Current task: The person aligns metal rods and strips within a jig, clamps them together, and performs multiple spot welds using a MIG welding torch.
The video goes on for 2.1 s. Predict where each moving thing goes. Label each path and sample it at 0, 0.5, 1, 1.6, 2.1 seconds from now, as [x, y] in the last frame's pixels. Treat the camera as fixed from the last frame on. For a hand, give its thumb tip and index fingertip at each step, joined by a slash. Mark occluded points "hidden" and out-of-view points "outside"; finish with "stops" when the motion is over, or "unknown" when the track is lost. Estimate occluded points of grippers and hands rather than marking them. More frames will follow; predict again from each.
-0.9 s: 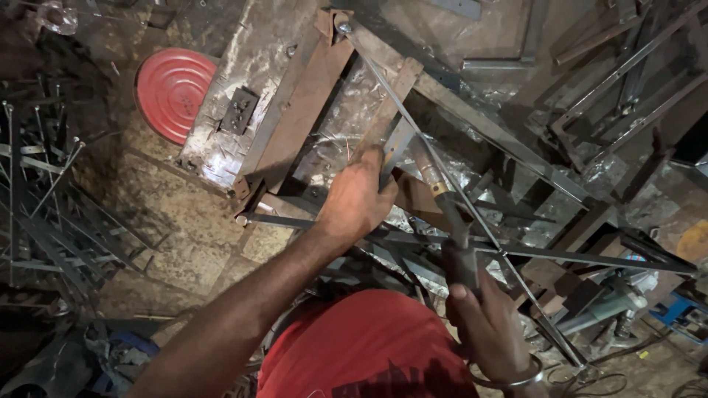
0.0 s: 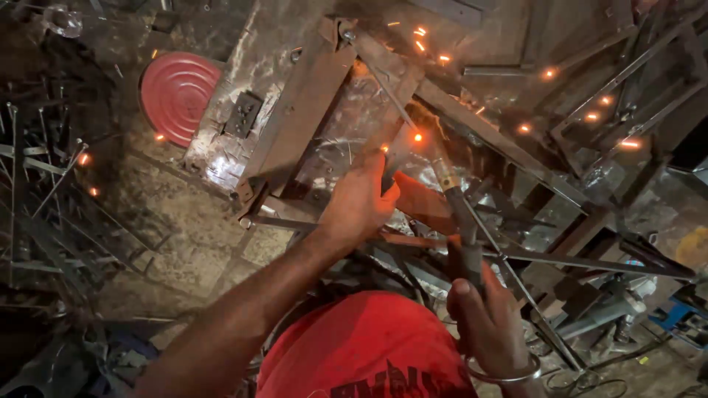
MIG welding torch: [460, 212] [448, 204] [445, 205] [488, 219] [499, 248]
left hand: [395, 184]/[381, 167] [394, 186]/[385, 166] [394, 189]/[381, 174] [394, 182]/[376, 162] [399, 149]/[377, 134]
right hand: [461, 275]/[455, 259] [450, 270]/[446, 253] [448, 268]/[445, 260] [475, 287]/[470, 275] [485, 311]/[481, 291]

